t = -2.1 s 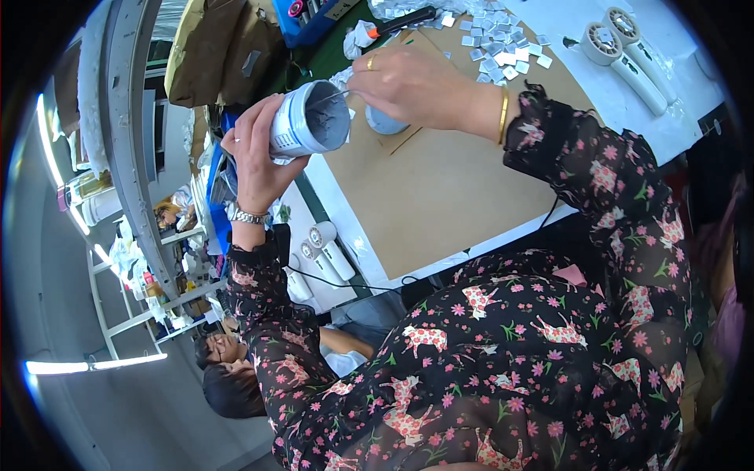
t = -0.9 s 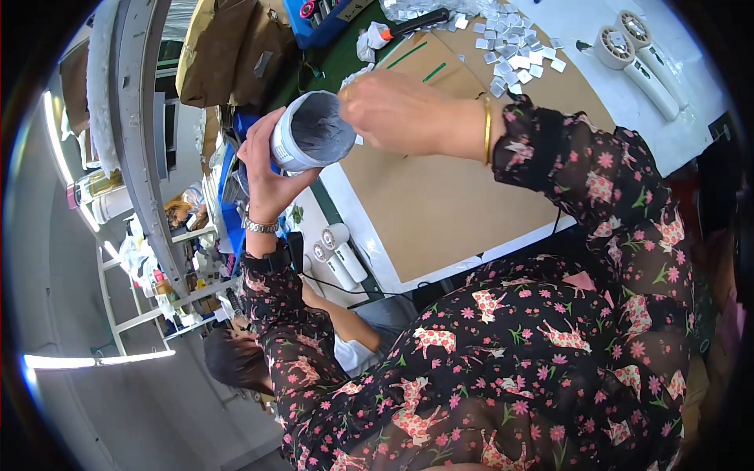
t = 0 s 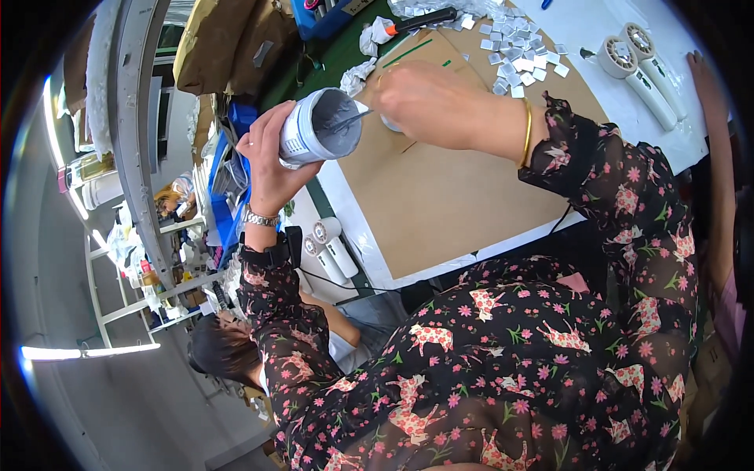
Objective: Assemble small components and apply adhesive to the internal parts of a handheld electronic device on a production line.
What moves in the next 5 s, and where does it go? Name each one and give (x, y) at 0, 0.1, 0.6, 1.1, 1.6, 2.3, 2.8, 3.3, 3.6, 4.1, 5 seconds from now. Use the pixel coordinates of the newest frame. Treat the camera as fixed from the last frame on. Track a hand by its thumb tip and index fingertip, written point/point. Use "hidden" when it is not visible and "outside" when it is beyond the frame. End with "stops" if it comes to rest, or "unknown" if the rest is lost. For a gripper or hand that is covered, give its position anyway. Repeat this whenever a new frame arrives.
white jar of gray paste: (319, 127) (317, 128) (316, 129) (323, 127) (327, 113) (326, 109) (335, 102) (362, 97) (364, 99) (369, 97) (361, 105)
thin metal spatula: (352, 119) (355, 120) (363, 117) (348, 91) (363, 101) (369, 72) (388, 104) (403, 91) (403, 95) (403, 102) (409, 97)
left hand: (319, 157)/(295, 106) (318, 158)/(295, 107) (315, 159)/(294, 109) (321, 156)/(302, 105) (320, 144)/(309, 94) (319, 140)/(304, 91) (331, 131)/(320, 87) (351, 126)/(350, 82) (352, 130)/(355, 83) (358, 126)/(364, 78) (352, 133)/(353, 85)
right hand: (396, 109)/(392, 106) (397, 108)/(391, 106) (413, 102)/(407, 96) (380, 91)/(375, 90) (388, 101)/(382, 100) (400, 70)/(405, 72) (418, 106)/(420, 106) (428, 103)/(426, 101) (419, 92)/(416, 94) (429, 100)/(428, 101) (437, 99)/(441, 103)

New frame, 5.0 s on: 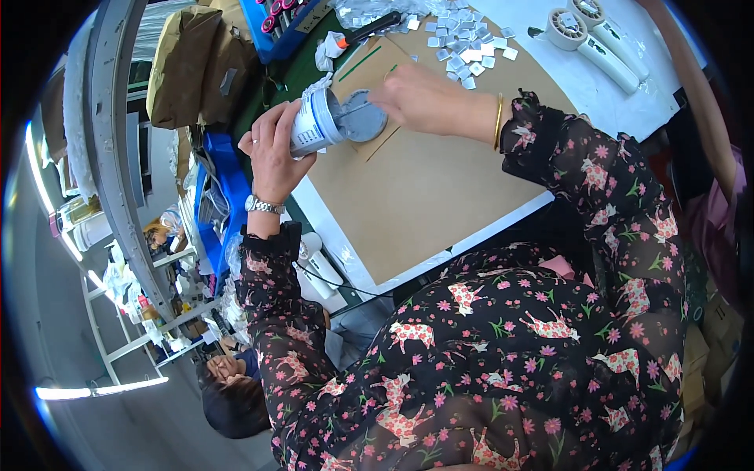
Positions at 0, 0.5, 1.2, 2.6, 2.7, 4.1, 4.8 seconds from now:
thin metal spatula: (358, 107) (360, 124) (358, 115) (338, 87) (338, 88) hidden (359, 101)
right hand: (387, 104)/(391, 108) (394, 121)/(391, 120) (392, 107)/(395, 107) (366, 89)/(373, 91) (364, 91)/(370, 92) (370, 112)/(367, 113) (383, 94)/(390, 95)

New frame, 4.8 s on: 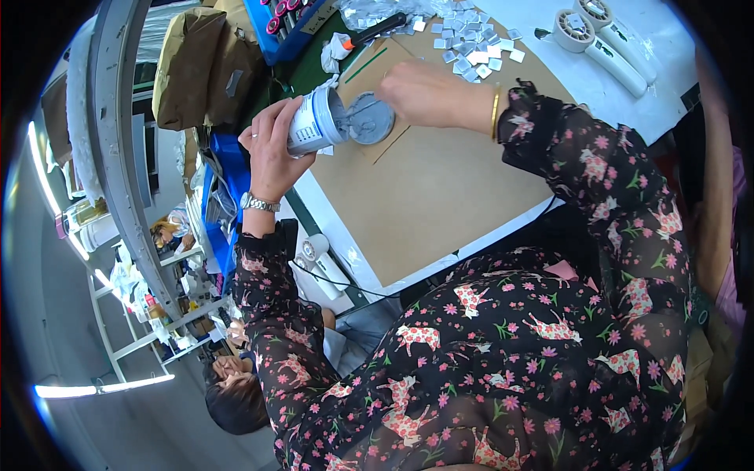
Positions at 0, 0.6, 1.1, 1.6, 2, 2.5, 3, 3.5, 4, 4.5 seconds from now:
white jar of gray paste: (316, 121) (312, 123) (312, 121) (312, 122) (308, 128) (308, 128) (306, 133) (307, 129) stops
thin metal spatula: (364, 107) (333, 83) (360, 96) (372, 105) (362, 111) (369, 119) (365, 120) (366, 114) (343, 105) (324, 109)
left hand: (310, 148)/(303, 99) (314, 158)/(299, 103) (317, 151)/(297, 100) (314, 148)/(295, 104) (310, 155)/(293, 112) stops
right hand: (387, 100)/(394, 101) (365, 78)/(351, 74) (386, 91)/(389, 90) (395, 109)/(397, 113) (395, 115)/(389, 112) (402, 120)/(396, 115) (400, 119)/(399, 118) (404, 115)/(393, 109) (376, 101)/(369, 96) (367, 97)/(340, 95)

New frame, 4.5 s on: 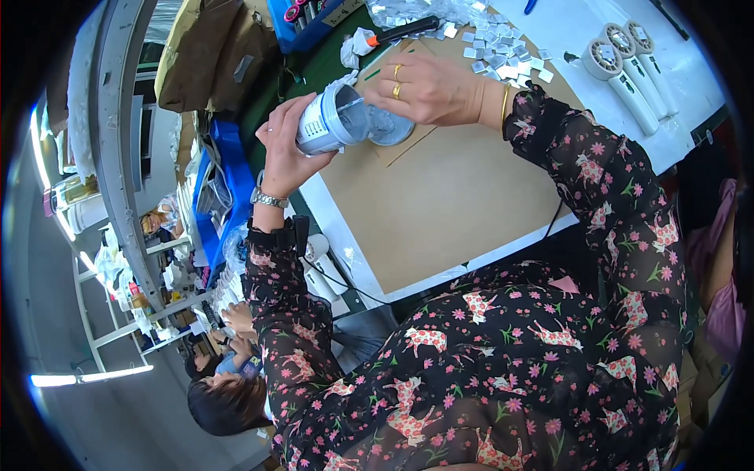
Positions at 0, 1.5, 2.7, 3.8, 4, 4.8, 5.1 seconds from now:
thin metal spatula: (352, 104) (381, 108) (381, 119) (385, 108) stops
right hand: (395, 97)/(370, 92) (399, 105)/(401, 105) (415, 121)/(406, 113) (391, 93)/(403, 98) (388, 95)/(401, 101) (395, 92)/(405, 99) (387, 91)/(397, 101)

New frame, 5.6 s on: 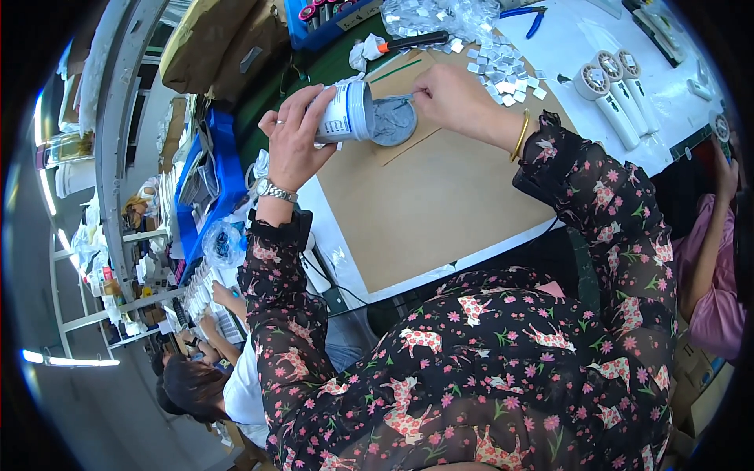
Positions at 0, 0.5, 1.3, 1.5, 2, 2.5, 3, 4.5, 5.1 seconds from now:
white jar of gray paste: (344, 112) (340, 109) (331, 108) (329, 107) (321, 111) (324, 112) hidden (332, 107) (340, 103)
thin metal spatula: (397, 98) (398, 107) (392, 111) (390, 116) (385, 115) (389, 110) (393, 105) (372, 105) (387, 117)
left hand: (332, 141)/(335, 92) (328, 137)/(331, 89) (328, 139)/(324, 92) (326, 140)/(318, 93) (321, 142)/(306, 97) (319, 144)/(309, 99) unknown
right hand: (422, 95)/(423, 98) (419, 105)/(417, 105) (422, 112)/(424, 117) (416, 118)/(420, 120) (414, 117)/(410, 111) (420, 111)/(409, 105) (421, 108)/(415, 105) (407, 119)/(397, 111) (419, 117)/(407, 112)

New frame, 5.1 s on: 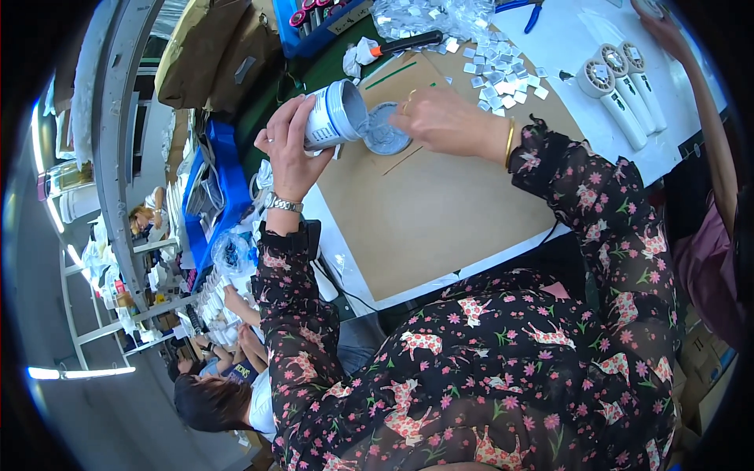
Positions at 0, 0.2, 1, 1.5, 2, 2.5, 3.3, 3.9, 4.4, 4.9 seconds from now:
white jar of gray paste: (335, 114) (328, 119) (338, 121) (325, 121) (330, 119) (338, 120) (332, 123) (325, 127) (319, 126) (314, 126)
thin metal spatula: (381, 126) (377, 113) (384, 126) (379, 123) (386, 116) (384, 116) (391, 118) (385, 116) (390, 113) (373, 124)
left hand: (331, 146)/(314, 101) (328, 147)/(312, 103) (330, 148)/(321, 108) (319, 150)/(315, 109) (322, 148)/(317, 107) (328, 146)/(337, 106) (324, 154)/(322, 108) (320, 156)/(314, 112) unknown
right hand: (412, 125)/(400, 120) (412, 110)/(402, 105) (399, 124)/(401, 128) (410, 119)/(413, 123) (408, 110)/(416, 114) (399, 109)/(405, 113) (405, 117)/(409, 120) (403, 114)/(405, 114) (402, 106)/(407, 114) (407, 123)/(397, 116)

